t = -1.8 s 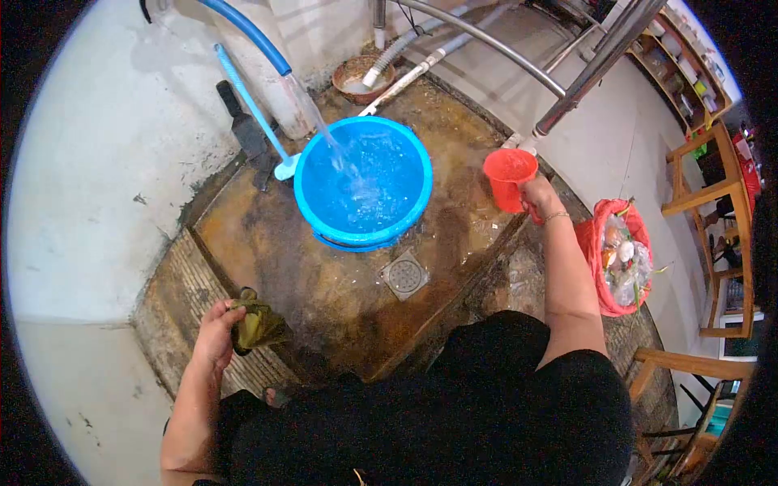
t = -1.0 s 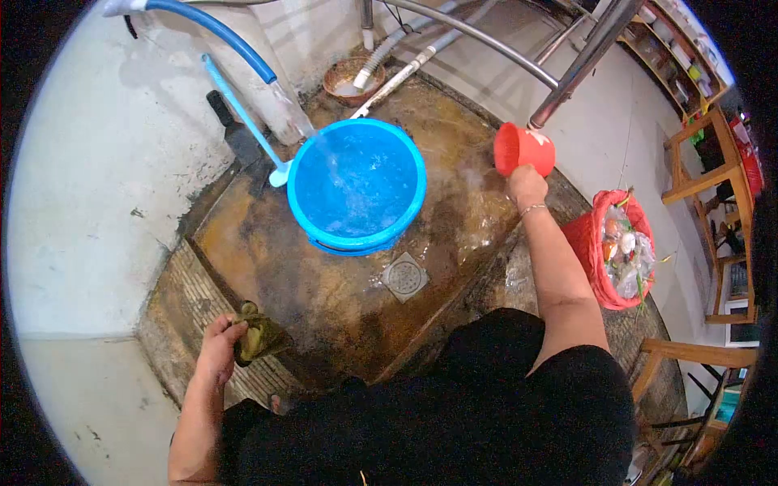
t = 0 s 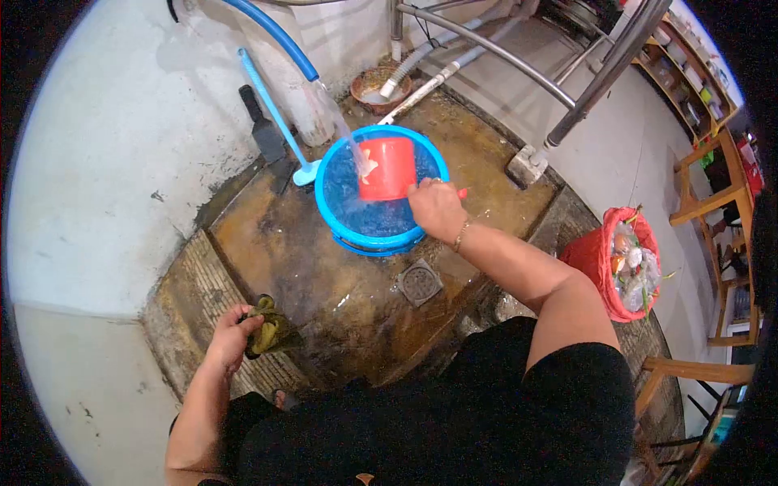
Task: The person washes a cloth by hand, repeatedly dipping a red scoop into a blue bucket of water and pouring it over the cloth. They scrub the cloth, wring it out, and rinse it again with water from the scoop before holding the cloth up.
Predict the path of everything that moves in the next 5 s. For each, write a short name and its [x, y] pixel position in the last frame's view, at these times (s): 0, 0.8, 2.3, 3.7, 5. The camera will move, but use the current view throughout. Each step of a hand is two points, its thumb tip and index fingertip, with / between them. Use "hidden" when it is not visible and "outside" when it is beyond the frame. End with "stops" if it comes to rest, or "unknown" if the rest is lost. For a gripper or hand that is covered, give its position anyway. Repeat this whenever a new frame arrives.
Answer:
red plastic water scoop: [388, 169] [415, 169] [502, 107] [382, 194] [529, 156]
left hand: [259, 313]/[257, 311] [265, 317]/[262, 312] [263, 320]/[260, 316] [259, 332]/[255, 328] [258, 322]/[254, 317]
right hand: [420, 194]/[420, 190] [460, 190]/[471, 198] [490, 150]/[495, 145] [411, 206]/[433, 214] [509, 166]/[513, 171]

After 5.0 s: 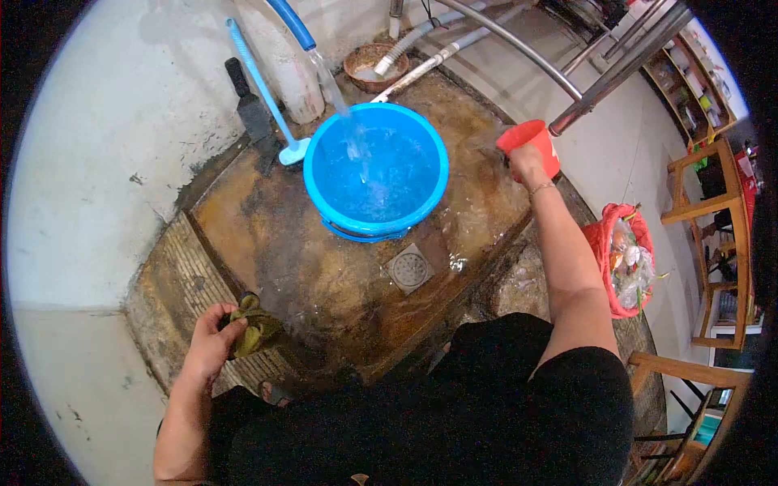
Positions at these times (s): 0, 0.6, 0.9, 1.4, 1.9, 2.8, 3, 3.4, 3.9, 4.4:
red plastic water scoop: [531, 145] [516, 90] [457, 82] [371, 173] [373, 159] [491, 179] [489, 192] [489, 177] [506, 172] [499, 183]
right hand: [510, 153]/[513, 158] [506, 135]/[510, 132] [498, 149]/[501, 143] [403, 194]/[407, 189] [418, 197]/[426, 197] [520, 205]/[528, 211] [505, 212]/[511, 220] [499, 200]/[502, 207] [516, 194]/[517, 199] [526, 206]/[533, 212]

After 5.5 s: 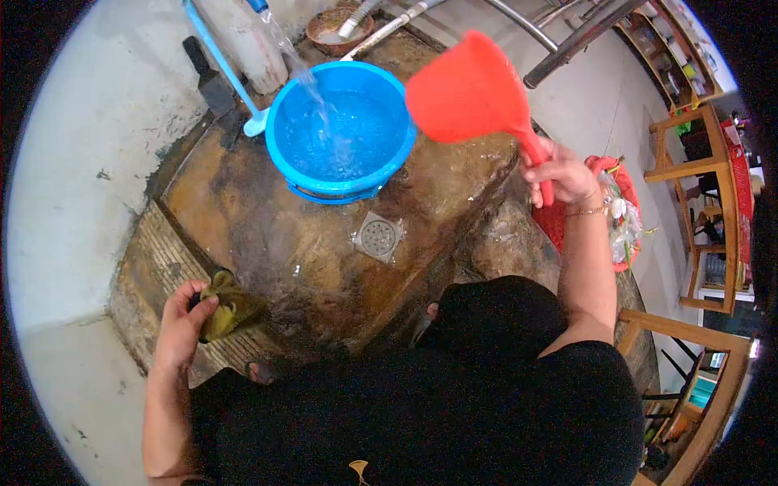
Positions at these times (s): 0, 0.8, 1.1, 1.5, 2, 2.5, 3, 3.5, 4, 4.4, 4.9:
red plastic water scoop: [468, 94] [323, 154] [300, 160] [202, 132] [181, 128] [199, 137] [165, 155] [291, 158] [241, 191] stops
green and dark gray cloth: [232, 307] [216, 266] [223, 241] [262, 216] [254, 184] [254, 185] [248, 209] [227, 204] [220, 212] [217, 201] [207, 211]
left hand: [214, 297]/[211, 290] [216, 238]/[214, 234] [231, 223]/[220, 205] [254, 180]/[259, 185] [248, 153]/[250, 147] [244, 149]/[246, 140] [237, 142]/[236, 134] [229, 170]/[227, 165] [209, 197]/[203, 175] [201, 172]/[214, 172] [219, 199]/[229, 203]
right hand: [534, 160]/[531, 155] [349, 152]/[354, 139] [350, 153]/[365, 156] [279, 156]/[295, 151] [241, 162]/[248, 161] [265, 179]/[274, 172] [268, 178]/[271, 174] [352, 158]/[366, 140] [221, 175]/[224, 166] [195, 184]/[193, 181] [189, 246]/[199, 242]

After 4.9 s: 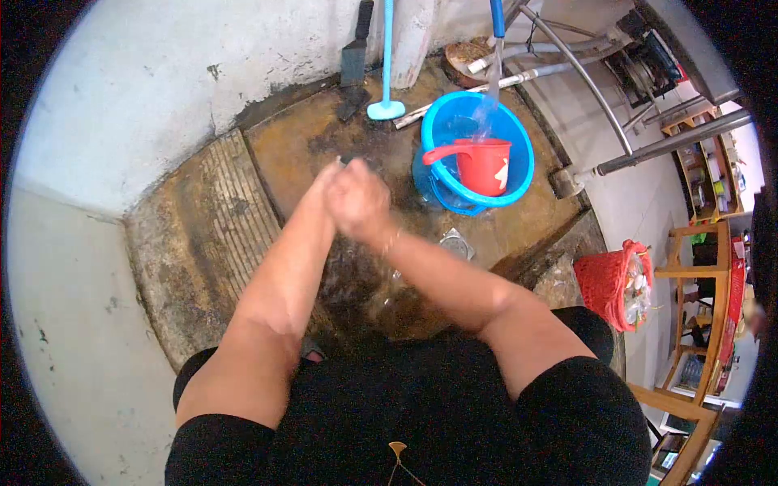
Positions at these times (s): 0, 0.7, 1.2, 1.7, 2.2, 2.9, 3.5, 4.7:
green and dark gray cloth: [346, 162] [370, 191] [368, 185] [366, 180] [363, 174] [349, 167] [382, 182] hidden
left hand: [346, 158]/[359, 166] [359, 160]/[372, 163] [363, 163]/[373, 171] [351, 159]/[362, 165] [333, 142]/[354, 157] [350, 158]/[365, 161] [339, 132]/[347, 149] [352, 167]/[366, 172]
right hand: [333, 184]/[340, 185] [372, 169]/[372, 168] [358, 173]/[365, 183] [351, 169]/[358, 176] [356, 165]/[359, 163] [345, 169]/[354, 183] [372, 151]/[362, 138] [357, 171]/[365, 178]

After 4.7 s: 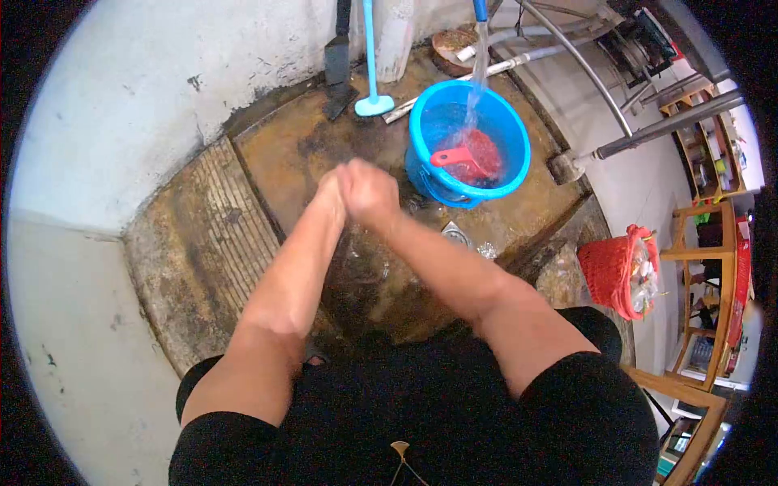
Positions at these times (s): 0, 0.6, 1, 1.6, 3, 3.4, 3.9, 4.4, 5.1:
green and dark gray cloth: hidden [388, 166] [358, 165] [358, 157] [380, 130] [379, 149] hidden hidden [357, 165]
left hand: [342, 167]/[356, 171] [346, 137]/[368, 157] [346, 121]/[373, 140] [372, 137]/[374, 143] [383, 115]/[392, 128] [400, 130]/[386, 140] [397, 165]/[394, 176] [391, 179]/[383, 181] [369, 182]/[358, 172]
right hand: [343, 173]/[353, 179] [320, 167]/[338, 174] [342, 130]/[348, 136] [350, 115]/[353, 129] [419, 73]/[348, 81] [336, 75]/[371, 93] [337, 123]/[356, 139] [337, 145]/[348, 154] [351, 145]/[357, 154]

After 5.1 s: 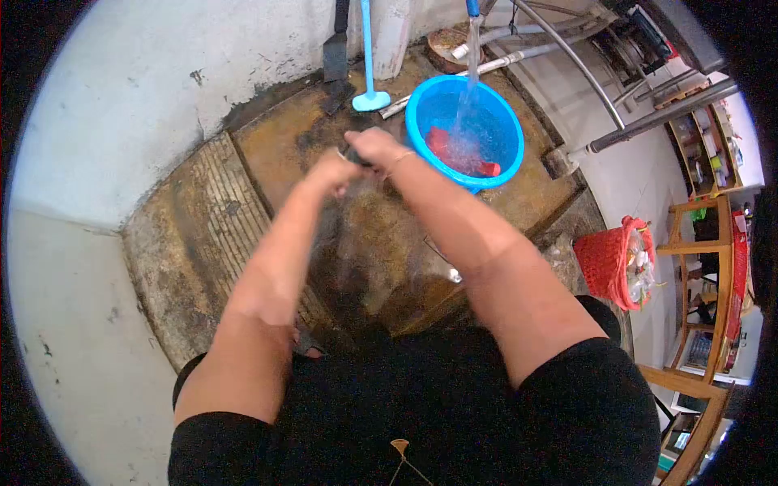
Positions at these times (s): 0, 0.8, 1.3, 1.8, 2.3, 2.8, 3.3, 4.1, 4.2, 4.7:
red plastic water scoop: [456, 151] [456, 151] [456, 151] [456, 151] [456, 151] [442, 124] [450, 137] [518, 67] [486, 67] [429, 70]
green and dark gray cloth: [355, 156] [361, 107] [383, 82] [355, 76] [316, 144] [323, 141] [330, 142] [391, 173] [383, 184] [363, 177]
left hand: [366, 172]/[355, 163] [328, 86]/[344, 68] [301, 104]/[300, 94] [267, 46]/[277, 26] [332, 89]/[330, 88] [315, 74]/[311, 91] [324, 85]/[325, 96] [399, 150]/[400, 138] [404, 159]/[401, 144] [373, 139]/[372, 133]
right hand: [348, 135]/[354, 145] [369, 35]/[354, 49] outside [431, 9]/[413, 19] [453, 121]/[465, 120] [449, 163]/[462, 158] [450, 158]/[455, 161] [429, 114]/[441, 137] [410, 108]/[419, 130] [386, 103]/[387, 112]

